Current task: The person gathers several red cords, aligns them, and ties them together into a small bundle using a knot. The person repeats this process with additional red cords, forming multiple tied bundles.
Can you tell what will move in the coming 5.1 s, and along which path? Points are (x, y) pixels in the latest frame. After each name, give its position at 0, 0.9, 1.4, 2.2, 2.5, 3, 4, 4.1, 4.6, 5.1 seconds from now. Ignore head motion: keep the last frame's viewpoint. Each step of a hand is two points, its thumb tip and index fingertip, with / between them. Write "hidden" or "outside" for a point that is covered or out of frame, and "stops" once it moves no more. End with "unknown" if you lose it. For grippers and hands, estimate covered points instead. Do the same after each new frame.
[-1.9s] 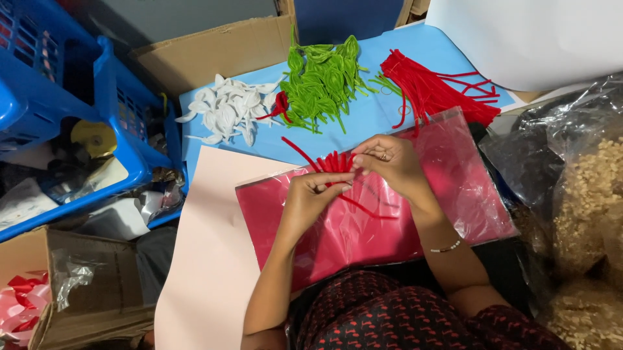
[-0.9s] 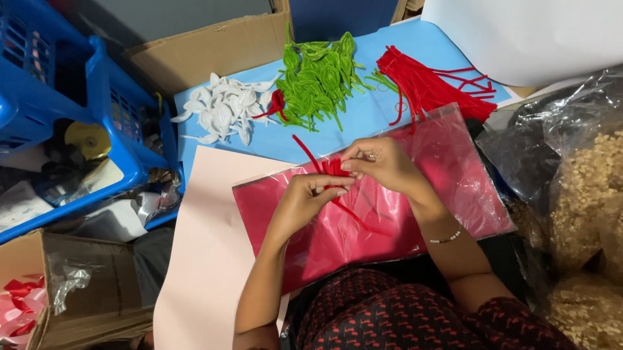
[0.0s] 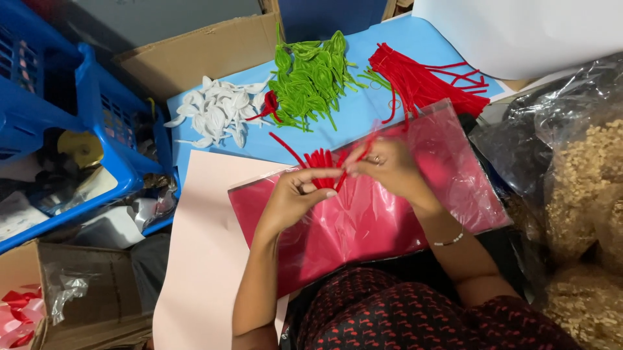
small bundle of red pipe cleaners: (322, 168) (334, 185) (331, 176) (340, 190) (329, 173) (328, 170) (343, 189) (346, 190) (349, 201) (358, 152)
left hand: (336, 195)/(340, 172) (347, 212)/(352, 189) (350, 204)/(347, 177) (357, 215)/(361, 189) (342, 195)/(347, 180) (342, 193)/(345, 181) (352, 214)/(362, 191) (353, 214)/(365, 196) (349, 219)/(366, 222) (341, 178)/(330, 155)
right hand: (348, 169)/(348, 162) (349, 164)/(357, 156) (349, 165)/(347, 159) (366, 144)/(368, 157) (349, 170)/(345, 157) (350, 173)/(350, 165) (348, 180)/(338, 166) (347, 183)/(336, 171) (349, 198)/(340, 186) (380, 144)/(381, 139)

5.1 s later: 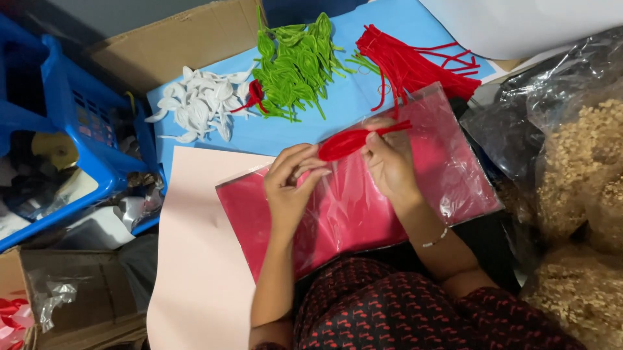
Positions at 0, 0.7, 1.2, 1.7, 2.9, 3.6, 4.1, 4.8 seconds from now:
small bundle of red pipe cleaners: (346, 144) (340, 159) (332, 165) (326, 163) (328, 154) (337, 170) (340, 178) (344, 193)
left hand: (329, 172)/(316, 149) (321, 176)/(314, 165) (326, 189)/(332, 176) (328, 183)/(335, 169) (334, 176)/(341, 159) (340, 190)/(349, 174) (348, 198)/(358, 180) (344, 212)/(357, 196)
right hand: (369, 134)/(370, 129) (362, 147)/(360, 144) (341, 156)/(341, 149) (331, 159)/(329, 145) (343, 148)/(340, 137) (343, 163)/(332, 141) (343, 164)/(338, 154) (350, 183)/(340, 174)

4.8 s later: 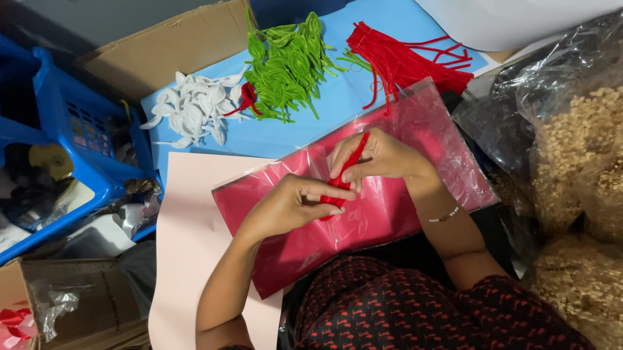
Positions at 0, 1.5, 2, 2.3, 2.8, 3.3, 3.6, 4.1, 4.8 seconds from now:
small bundle of red pipe cleaners: (336, 192) (324, 159) (323, 156) (326, 159) (325, 165) (319, 147) (321, 145) (321, 162) (321, 138)
left hand: (337, 212)/(349, 195) (326, 165)/(329, 154) (325, 161)/(323, 149) (331, 169)/(334, 158) (325, 170)/(329, 162) (326, 153)/(324, 142) (324, 152)/(323, 141) (331, 166)/(336, 161) (324, 142)/(324, 129)
right hand: (341, 182)/(331, 173) (340, 144)/(335, 133) (344, 141)/(346, 133) (341, 151)/(339, 135) (336, 154)/(333, 149) (334, 144)/(333, 135) (341, 136)/(341, 127) (331, 152)/(330, 142) (336, 140)/(342, 127)

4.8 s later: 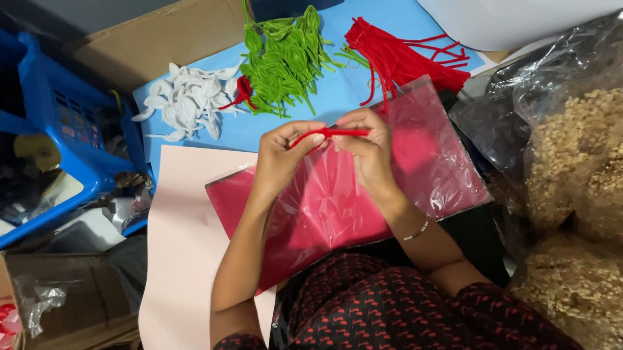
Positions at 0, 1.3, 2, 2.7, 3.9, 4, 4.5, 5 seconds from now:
small bundle of red pipe cleaners: (319, 134) (289, 153) (318, 150) (307, 160) (316, 166) (316, 166) (320, 177) (327, 193)
left hand: (323, 138)/(323, 125) (305, 145)/(306, 142) (318, 151)/(321, 143) (317, 159)/(314, 150) (319, 168)/(318, 163) (320, 168)/(319, 165) (329, 178)/(307, 159) (332, 188)/(331, 175)
right hand: (335, 137)/(341, 123) (311, 141)/(298, 148) (329, 144)/(353, 138) (319, 148)/(322, 137) (331, 156)/(323, 150) (333, 160)/(322, 151) (332, 175)/(323, 168) (333, 199)/(326, 194)

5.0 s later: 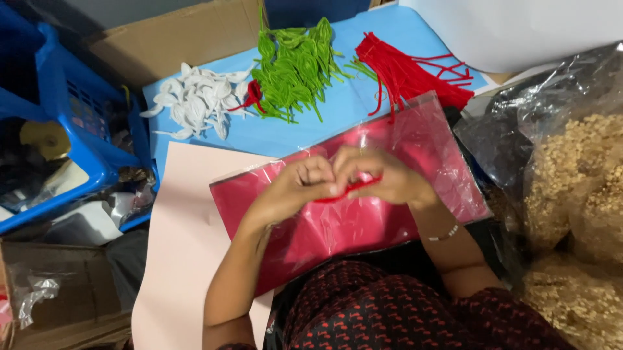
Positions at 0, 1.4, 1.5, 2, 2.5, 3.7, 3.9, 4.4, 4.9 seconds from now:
small bundle of red pipe cleaners: (336, 195) (311, 157) (315, 158) (321, 154) stops
left hand: (340, 192)/(339, 179) (313, 161)/(302, 148) (317, 161)/(308, 149) (320, 158)/(314, 142) (317, 157)/(317, 139) (324, 159)/(318, 140) (319, 157)/(318, 143) (321, 158)/(317, 141) (317, 154)/(317, 140)
right hand: (342, 201)/(336, 196) (322, 179)/(331, 165) (324, 179)/(332, 153) (327, 167)/(324, 155) (328, 167)/(330, 156) (332, 147)/(327, 138) (331, 147)/(325, 137) (329, 146)/(328, 140) (327, 155)/(328, 140)

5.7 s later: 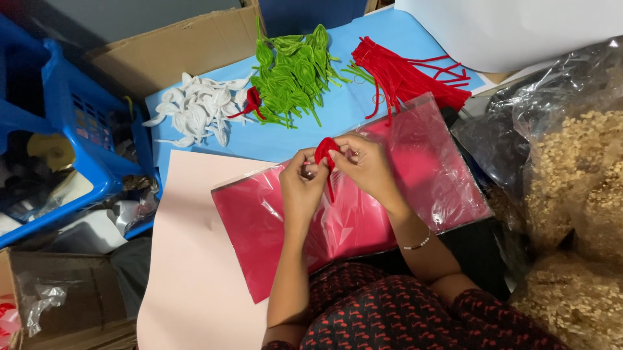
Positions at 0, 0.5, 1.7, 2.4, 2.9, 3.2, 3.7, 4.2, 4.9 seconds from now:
small bundle of red pipe cleaners: (326, 154) (327, 153) (332, 151) (335, 145) (327, 149) (328, 149) (333, 152) (332, 148) (337, 174)
left hand: (326, 162)/(325, 153) (327, 161)/(326, 151) (333, 152)/(331, 148) (323, 145)/(324, 136) (323, 150)/(325, 138) (326, 146)/(327, 132) (326, 154)/(339, 131) (325, 154)/(325, 131) (334, 172)/(341, 160)
right hand: (332, 153)/(331, 143) (332, 153)/(331, 140) (339, 151)/(335, 142) (345, 137)/(341, 130) (337, 144)/(334, 134) (331, 151)/(334, 136) (337, 148)/(336, 139) (339, 147)/(337, 137) (346, 164)/(342, 154)

